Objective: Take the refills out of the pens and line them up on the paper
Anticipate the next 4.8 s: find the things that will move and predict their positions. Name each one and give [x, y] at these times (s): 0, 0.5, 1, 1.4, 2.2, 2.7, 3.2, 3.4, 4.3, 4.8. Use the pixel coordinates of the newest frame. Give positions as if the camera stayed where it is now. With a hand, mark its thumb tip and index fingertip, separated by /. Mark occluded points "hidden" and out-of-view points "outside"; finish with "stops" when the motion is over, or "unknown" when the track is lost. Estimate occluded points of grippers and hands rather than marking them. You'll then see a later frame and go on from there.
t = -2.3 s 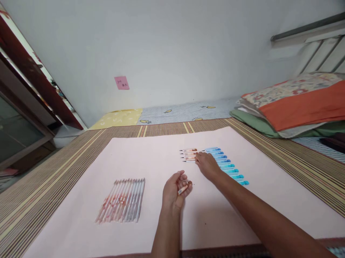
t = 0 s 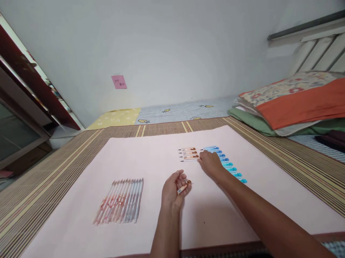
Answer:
brown and cream pen barrel: [184, 187] [183, 190] [185, 183] [192, 165] [192, 163] stops
left hand: [180, 170]/[182, 171] [173, 168]/[180, 171] [175, 169]/[180, 172] [176, 170]/[181, 173] [176, 171]/[181, 172] [176, 171]/[181, 172] [176, 171]/[181, 172] [176, 171]/[181, 172] [176, 171]/[180, 172] [178, 166]/[175, 181]
right hand: [200, 158]/[201, 159] [187, 187]/[181, 191] [187, 184]/[184, 189] [192, 164]/[191, 166] [196, 160]/[195, 163] [195, 159]/[194, 163] [194, 159]/[194, 163] [194, 159]/[193, 162] [202, 158]/[199, 158] [245, 253]/outside

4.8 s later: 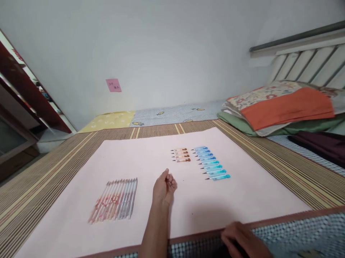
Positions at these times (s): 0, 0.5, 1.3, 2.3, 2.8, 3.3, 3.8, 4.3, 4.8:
grey pen barrel: [133, 201] [133, 201] [133, 201] [133, 201] [133, 200] [140, 201] [143, 203] outside outside
left hand: [169, 166]/[167, 179] [184, 220]/[186, 235] [129, 216]/[129, 212] [131, 208]/[128, 205] [131, 206]/[128, 204] [140, 206]/[136, 206] [143, 205]/[143, 213] outside outside
right hand: [226, 238]/[221, 243] outside/[218, 253] outside outside outside outside outside outside outside

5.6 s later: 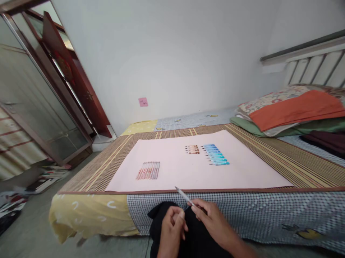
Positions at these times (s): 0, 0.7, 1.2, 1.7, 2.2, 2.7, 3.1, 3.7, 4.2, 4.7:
grey pen barrel: [189, 201] [204, 202] [205, 198] [205, 199] [205, 201] [205, 200] [204, 201] [204, 211] [207, 216] [213, 208]
left hand: [184, 209]/[185, 214] [185, 210]/[181, 210] [190, 210]/[191, 212] [184, 205]/[188, 208] [191, 211]/[187, 209] [188, 206]/[187, 214] [187, 209]/[188, 211] [189, 211]/[188, 212] [185, 208]/[191, 225] [179, 206]/[185, 223]
right hand: [190, 205]/[186, 208] [194, 203]/[192, 203] [194, 200]/[192, 204] [195, 202]/[192, 207] [196, 202]/[192, 205] [194, 202]/[191, 203] [194, 204]/[191, 206] [202, 207]/[200, 214] [208, 219]/[205, 220] [207, 206]/[206, 211]

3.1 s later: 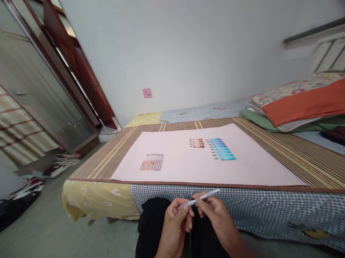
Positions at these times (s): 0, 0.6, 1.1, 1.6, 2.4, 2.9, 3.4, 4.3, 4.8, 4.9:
grey pen barrel: [207, 196] [206, 205] [208, 210] [216, 203] [197, 214] [190, 176] [185, 154] [184, 152] stops
translucent grey pen grip section: hidden hidden hidden [185, 207] [197, 198] [193, 180] [191, 145] [189, 143] [191, 147] [192, 148]
white pen refill with dark tip: hidden hidden hidden [196, 203] [204, 193] [198, 176] [195, 141] [188, 146] [189, 150] [189, 152]
left hand: [188, 202]/[190, 203] [191, 204]/[190, 204] [187, 200]/[192, 217] [180, 198]/[187, 214] [192, 192]/[198, 207] [190, 177]/[189, 188] [188, 142]/[189, 148] [186, 141]/[188, 146] [190, 144]/[191, 151] [190, 144]/[191, 152]
right hand: [196, 198]/[193, 199] [204, 201]/[202, 207] [209, 213]/[207, 213] [210, 201]/[208, 205] [201, 221]/[196, 220] [190, 197]/[183, 194] [197, 136]/[197, 140] [193, 143]/[194, 146] [192, 147]/[189, 146] [194, 147]/[190, 148]

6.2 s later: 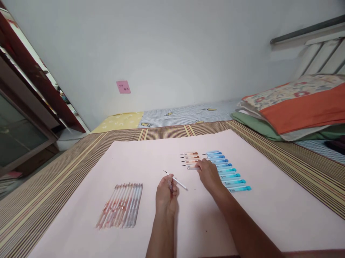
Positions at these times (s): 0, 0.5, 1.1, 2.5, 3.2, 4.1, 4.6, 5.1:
grey pen barrel: [171, 187] [172, 187] [173, 186] [176, 188] stops
white pen refill with dark tip: [176, 181] [179, 176] [180, 176] [195, 173] [196, 170] [194, 170] stops
left hand: [172, 174]/[172, 176] [175, 173]/[173, 177] [177, 175]/[175, 177] [177, 179]/[176, 177] [178, 179]/[176, 176] [179, 179]/[177, 176] stops
right hand: [199, 169]/[196, 169] [200, 168]/[197, 169] [200, 168]/[197, 169] [201, 170]/[198, 174] [212, 167]/[208, 167] [202, 169]/[203, 170] [202, 169]/[202, 169] [191, 172]/[190, 171]

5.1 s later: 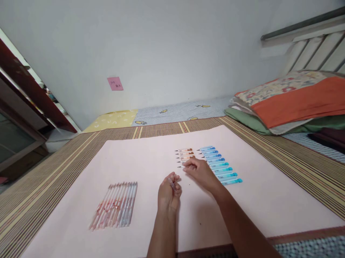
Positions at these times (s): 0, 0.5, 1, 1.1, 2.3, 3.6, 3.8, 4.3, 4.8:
grey pen barrel: [172, 184] [173, 184] [178, 172] [178, 172] [192, 169] [190, 167] stops
right hand: [185, 169]/[184, 167] [176, 183]/[171, 182] [183, 172]/[181, 175] [183, 172]/[181, 175] [197, 169]/[194, 171] [196, 165]/[195, 168] [196, 165]/[194, 168] [205, 164]/[201, 166] [199, 166]/[197, 167]

